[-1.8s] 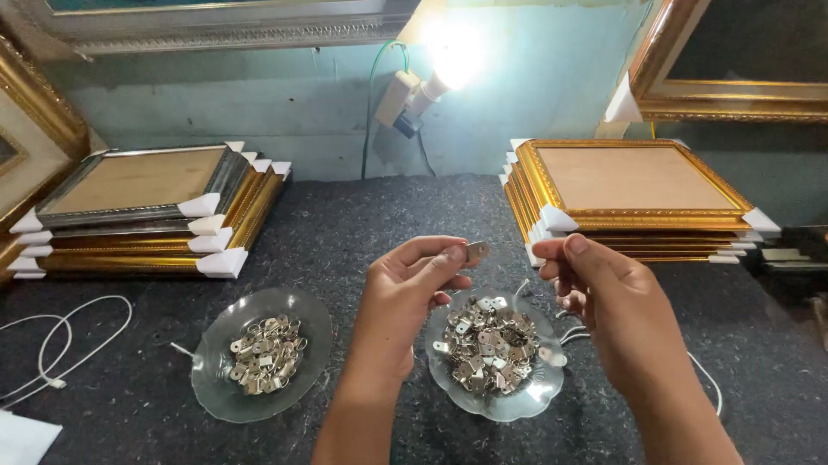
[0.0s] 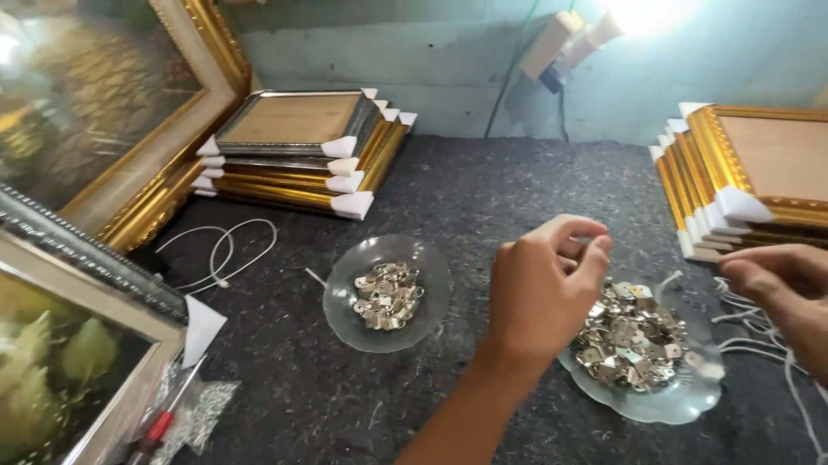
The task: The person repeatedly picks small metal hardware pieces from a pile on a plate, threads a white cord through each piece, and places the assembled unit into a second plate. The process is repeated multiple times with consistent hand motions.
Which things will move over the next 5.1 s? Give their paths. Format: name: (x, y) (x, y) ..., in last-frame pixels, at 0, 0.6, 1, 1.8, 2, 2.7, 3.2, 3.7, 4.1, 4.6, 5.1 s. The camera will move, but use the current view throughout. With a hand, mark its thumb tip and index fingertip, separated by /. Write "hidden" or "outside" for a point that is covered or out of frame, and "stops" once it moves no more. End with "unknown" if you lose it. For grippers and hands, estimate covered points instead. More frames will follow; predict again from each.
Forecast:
small metal hanger plate: hidden hidden (652, 279) (630, 233) (635, 220) (673, 248) (677, 247) (678, 251) (680, 253) (701, 252) (704, 258)
small metal D-ring: hidden hidden hidden (654, 316) (665, 282) (699, 245) (677, 249) (671, 252) hidden hidden hidden
left hand: (604, 244)/(605, 236) (635, 294)/(644, 277) (638, 277)/(638, 273) (623, 245)/(619, 224) (631, 233)/(618, 213) (665, 259)/(667, 238) (670, 258)/(672, 241) (673, 251)/(675, 241) (680, 262)/(681, 230) (687, 255)/(687, 240) (699, 270)/(706, 264)
right hand: (729, 264)/(724, 261) (658, 333)/(657, 334) (678, 295)/(670, 294) (637, 327)/(634, 325) (669, 291)/(655, 283) (712, 256)/(706, 236) (693, 260)/(681, 243) (674, 268)/(656, 239) (687, 270)/(692, 258) (711, 266)/(718, 255) (712, 269)/(713, 264)

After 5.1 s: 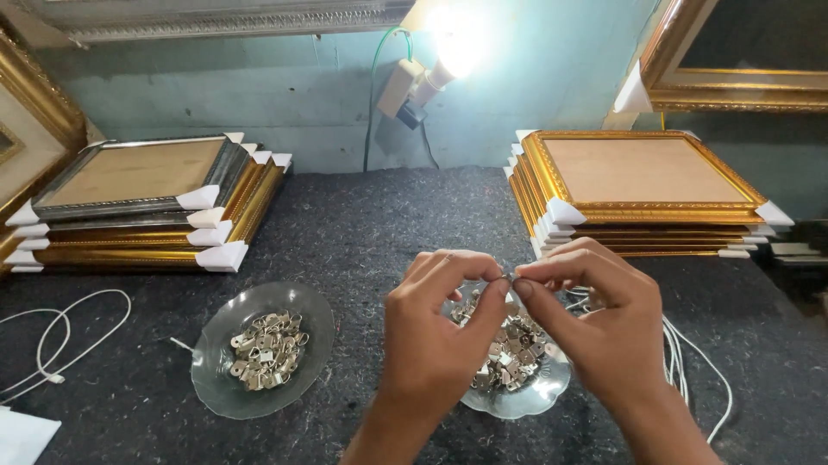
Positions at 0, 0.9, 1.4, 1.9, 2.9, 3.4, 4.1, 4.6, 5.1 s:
small metal hanger plate: (508, 276) (510, 278) (510, 273) (506, 273) (491, 266) (494, 263) (506, 271) (505, 277) (513, 278)
left hand: (504, 288)/(507, 282) (502, 285)/(511, 287) (505, 285)/(498, 283) (498, 278)/(499, 275) (482, 270)/(479, 267) (489, 269)/(483, 260) (497, 278)/(501, 270) (493, 278)/(504, 272) (503, 288)/(508, 278)
right hand: (517, 284)/(518, 279) (524, 277)/(523, 274) (525, 274)/(528, 273) (521, 267)/(510, 269) (515, 263)/(492, 273) (507, 270)/(494, 264) (511, 276)/(518, 264) (510, 283)/(521, 280) (515, 278)/(521, 279)

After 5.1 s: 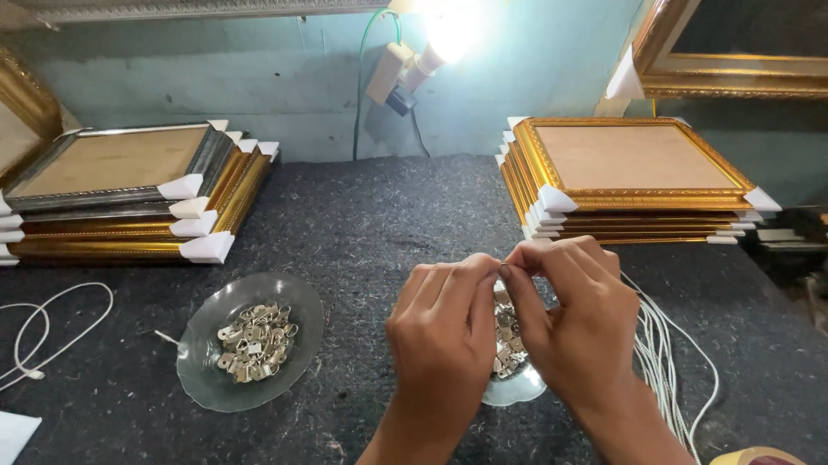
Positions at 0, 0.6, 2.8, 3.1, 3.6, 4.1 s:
small metal hanger plate: (502, 264) (485, 252) hidden hidden hidden hidden
left hand: (492, 274)/(496, 263) (472, 259)/(471, 246) (269, 228)/(274, 212) (473, 295)/(477, 291) (465, 298)/(466, 283) (460, 293)/(467, 279)
right hand: (504, 264)/(511, 266) (513, 267)/(512, 241) (524, 265)/(526, 246) (516, 310)/(518, 301) (506, 307)/(508, 304) (500, 313)/(488, 316)

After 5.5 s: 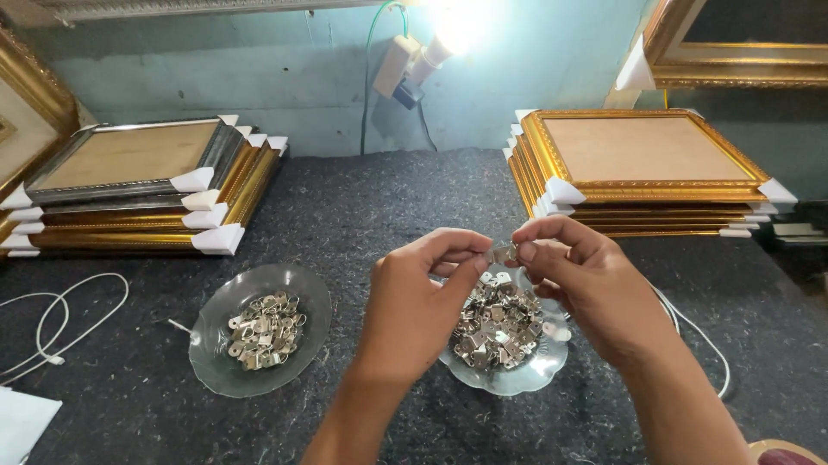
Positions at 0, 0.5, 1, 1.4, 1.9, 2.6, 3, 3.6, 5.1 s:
small metal hanger plate: (499, 254) (500, 253) (502, 257) (496, 240) (500, 237) (507, 251) (512, 247) (511, 256) (500, 243)
small metal D-ring: (512, 251) (498, 250) (494, 254) (497, 248) hidden hidden hidden (509, 257) (506, 249)
left hand: (481, 261)/(489, 248) (479, 257)/(488, 242) (480, 258)/(494, 244) (504, 265)/(486, 231) (492, 250)/(498, 238) (490, 254)/(505, 247) (505, 254)/(510, 252) (514, 264)/(501, 239) (510, 264)/(498, 257)
right hand: (513, 251)/(515, 236) (507, 258)/(500, 240) (507, 272)/(507, 248) (504, 267)/(511, 259) (491, 287)/(510, 245) (506, 265)/(518, 252) (523, 251)/(525, 259) (526, 249)/(518, 264) (511, 252)/(507, 252)

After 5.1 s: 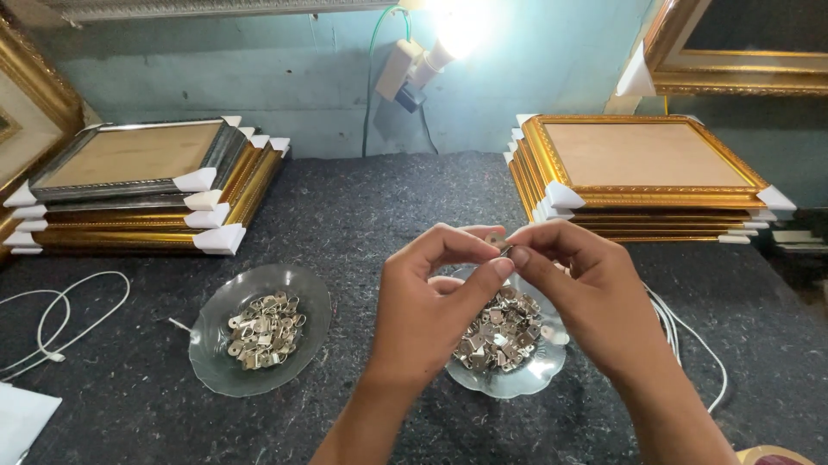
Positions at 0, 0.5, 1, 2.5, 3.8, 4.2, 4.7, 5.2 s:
small metal hanger plate: (499, 245) (503, 247) (504, 250) (504, 246) (498, 250) (500, 246) (508, 264) (510, 263)
left hand: (509, 266)/(497, 259) (507, 266)/(493, 222) (509, 259)/(503, 238) (492, 255)/(472, 223) (478, 250)/(434, 243) (486, 248)/(497, 243) (494, 261)/(510, 250) (498, 265)/(508, 268)
right hand: (511, 255)/(506, 255) (496, 263)/(509, 233) (499, 266)/(502, 268) (514, 262)/(501, 239) (526, 242)/(501, 248) (513, 256)/(509, 253) (509, 280)/(516, 294) (516, 270)/(535, 306)

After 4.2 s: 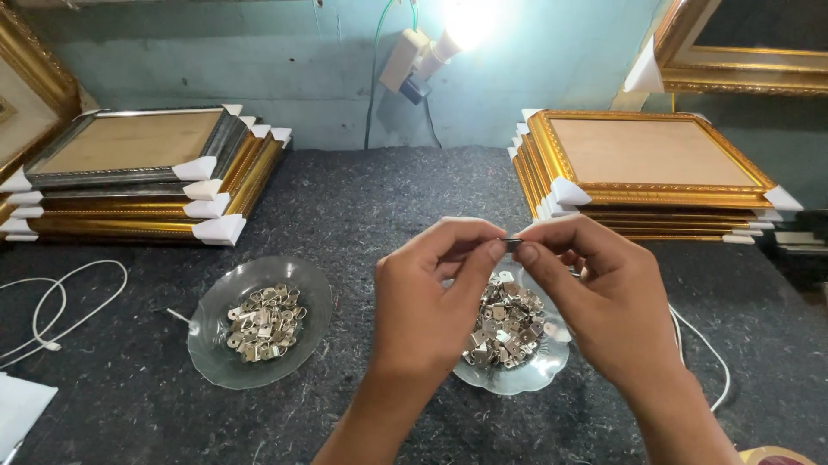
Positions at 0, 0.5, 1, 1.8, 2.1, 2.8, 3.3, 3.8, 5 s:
small metal hanger plate: (511, 242) (519, 260) (521, 260) hidden hidden hidden (487, 259) (502, 263) (469, 262)
left hand: (498, 244)/(509, 239) (507, 257)/(523, 246) (510, 261)/(520, 264) (491, 257)/(507, 245) (495, 258)/(498, 269) (479, 272)/(461, 289) (473, 271)/(450, 291) (493, 274)/(464, 301) (467, 272)/(458, 294)
right hand: (523, 253)/(519, 250) (519, 277)/(525, 291) (525, 267)/(545, 304) (509, 262)/(512, 293) (508, 261)/(515, 305) (497, 271)/(503, 305) (491, 268)/(505, 297) (513, 249)/(504, 273) (605, 201)/(587, 229)

